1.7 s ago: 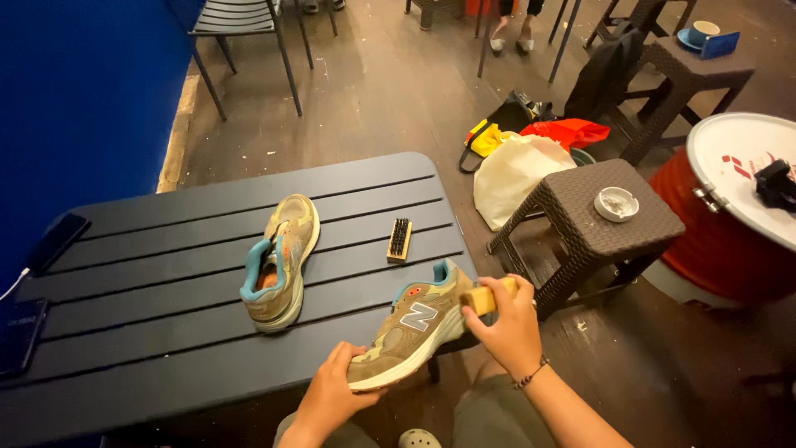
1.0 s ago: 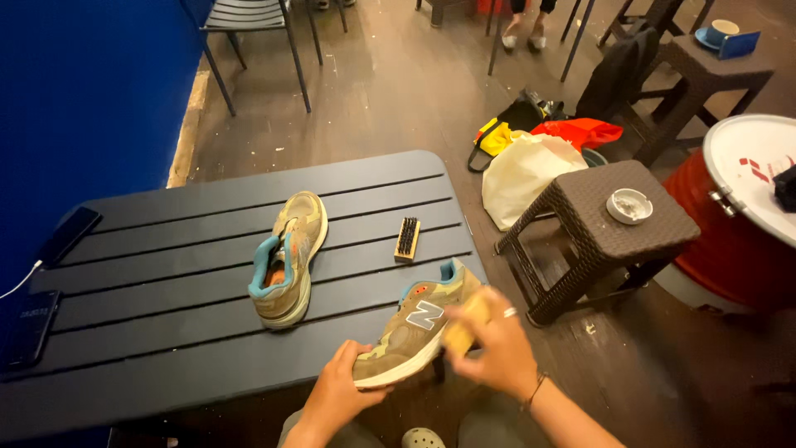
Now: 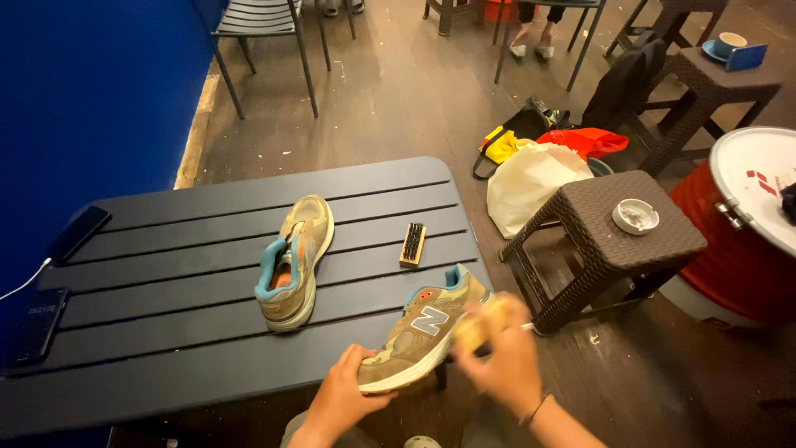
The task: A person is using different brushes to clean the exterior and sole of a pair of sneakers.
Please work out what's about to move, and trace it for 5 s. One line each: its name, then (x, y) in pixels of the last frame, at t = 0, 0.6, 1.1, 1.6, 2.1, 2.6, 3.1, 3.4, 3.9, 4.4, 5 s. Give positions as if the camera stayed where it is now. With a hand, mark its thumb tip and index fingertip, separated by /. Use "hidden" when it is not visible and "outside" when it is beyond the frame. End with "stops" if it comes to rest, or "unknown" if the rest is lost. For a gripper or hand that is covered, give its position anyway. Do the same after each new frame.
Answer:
wooden brush with brown bristles: (480, 325) (484, 319) (500, 309) (462, 340) (507, 298) (461, 343) (471, 332) (467, 337) (462, 340) (470, 335) (494, 318)
right hand: (461, 347)/(471, 308) (468, 344)/(465, 306) (472, 332)/(483, 294) (453, 362)/(451, 320) (483, 316)/(492, 279) (454, 363)/(449, 321) (456, 356)/(457, 321) (455, 354)/(458, 318) (454, 360)/(451, 318) (458, 361)/(456, 321) (468, 340)/(478, 299)

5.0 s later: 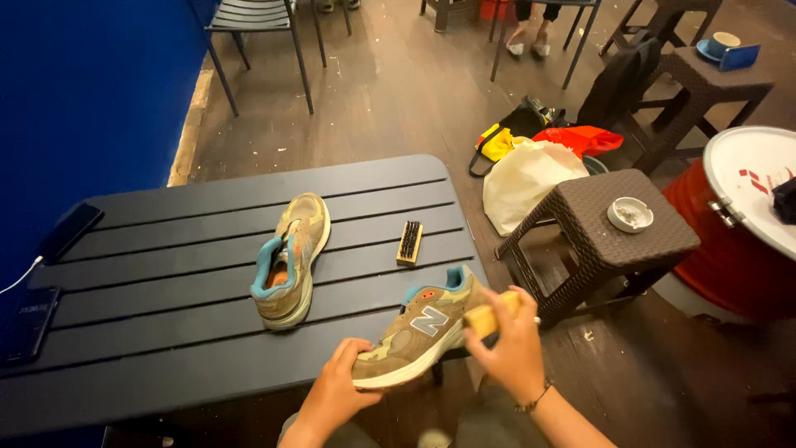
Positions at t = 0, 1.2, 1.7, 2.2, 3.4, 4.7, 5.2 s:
wooden brush with brown bristles: (491, 315) (504, 306) (433, 367) (463, 340) (407, 386) (516, 297) (488, 304)
left hand: (377, 394)/(373, 355) (378, 393)/(373, 355) (378, 397)/(373, 355) (377, 394)/(372, 356) (379, 391)/(372, 352) (389, 389)/(376, 352) (370, 352)/(370, 354)
right hand: (465, 337)/(475, 297) (477, 323)/(488, 295) (414, 396)/(422, 348) (449, 363)/(452, 327) (382, 434)/(395, 377) (485, 311)/(504, 285) (482, 315)/(490, 299)

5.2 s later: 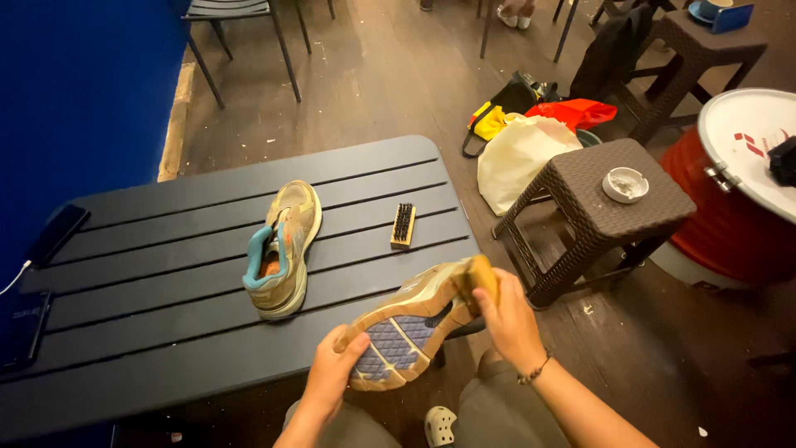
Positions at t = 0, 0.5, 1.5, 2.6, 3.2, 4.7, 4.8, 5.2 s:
tan New Balance sneaker: (409, 325) (408, 317) (410, 316) (416, 314) (420, 313) hidden (430, 308) (425, 307)
wooden brush with brown bristles: (483, 281) (467, 282) (416, 345) (421, 341) (433, 322) (397, 375) (404, 375) (402, 371)
left hand: (366, 336)/(366, 338) (365, 331)/(376, 335) (358, 356)/(358, 343) (364, 357)/(366, 349) (375, 358)/(378, 344) unknown
right hand: (477, 293)/(484, 276) (464, 298)/(473, 263) (418, 368)/(419, 321) (421, 358)/(427, 312) (425, 351)/(431, 309) (416, 378)/(409, 342) (412, 389)/(404, 345) (411, 390)/(404, 343)

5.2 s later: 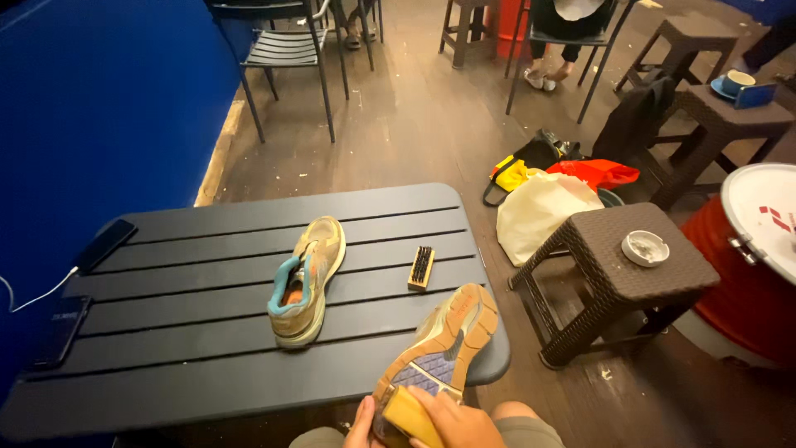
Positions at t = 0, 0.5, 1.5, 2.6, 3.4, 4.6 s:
tan New Balance sneaker: (438, 355) (438, 363) (433, 365) (415, 365) (424, 367) (426, 363)
wooden brush with brown bristles: (410, 418) (434, 399) (436, 394) (436, 389) (428, 398) (416, 407)
left hand: (370, 403)/(390, 392) (371, 402)/(388, 402) (365, 399)/(386, 394) (343, 388)/(371, 387) (363, 396)/(375, 404) (361, 393)/(382, 395)
right hand: (417, 440)/(415, 390) (425, 429)/(429, 378) (440, 409)/(444, 363) (434, 405)/(443, 360) (430, 413)/(437, 366) (420, 422)/(425, 376)

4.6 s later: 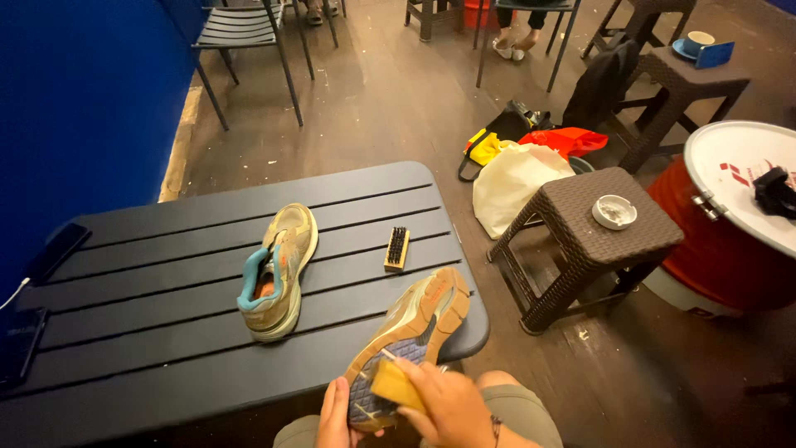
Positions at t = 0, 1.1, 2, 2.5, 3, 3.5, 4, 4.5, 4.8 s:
wooden brush with brown bristles: (398, 386) (434, 339) (442, 324) (390, 399) (407, 372) (441, 330) (463, 303) (458, 309) (454, 316)
left hand: (343, 376)/(365, 376) (346, 379)/(366, 382) (348, 380)/(366, 382) (348, 381)/(374, 379) (344, 379)/(371, 376) (345, 382)/(370, 383) (329, 375)/(358, 372) stops
right hand: (403, 400)/(405, 355) (428, 361)/(439, 320) (433, 350)/(444, 312) (399, 414)/(401, 368) (414, 388)/(413, 347) (432, 359)/(439, 318) (457, 325)/(470, 290) (467, 326)/(462, 294) (445, 333)/(457, 304)

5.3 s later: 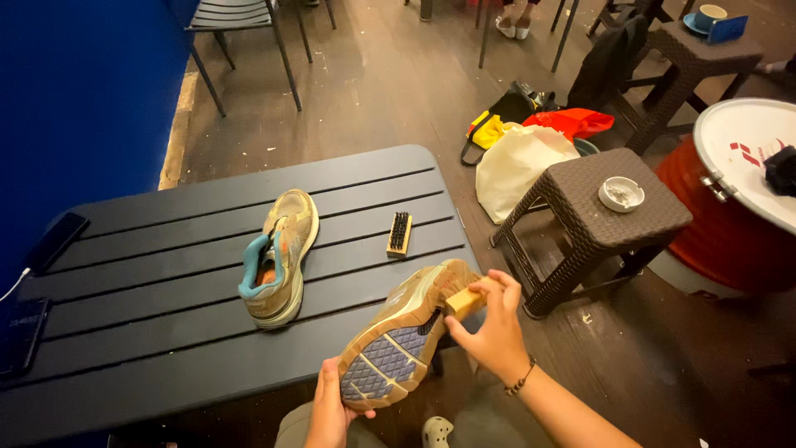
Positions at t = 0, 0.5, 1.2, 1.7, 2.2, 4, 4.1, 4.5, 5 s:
tan New Balance sneaker: (405, 333) (400, 326) (368, 311) (356, 314) (357, 317) (369, 292) (376, 282) (355, 301) (371, 307)
wooden brush with brown bristles: (464, 302) (437, 334) (437, 292) (432, 308) (428, 307) (428, 307) (428, 307) (428, 307) (450, 297)
left hand: (327, 360)/(355, 357) (365, 363)/(350, 356) (335, 382)/(330, 350) (313, 386)/(310, 359) (305, 386)/(315, 337) (348, 357)/(328, 322) (350, 352)/(334, 326) (326, 341)/(344, 342) (348, 349)/(353, 348)
right hand: (445, 330)/(464, 297) (428, 369)/(438, 330) (430, 313)/(449, 295) (433, 338)/(448, 315) (405, 231)/(427, 218) unknown

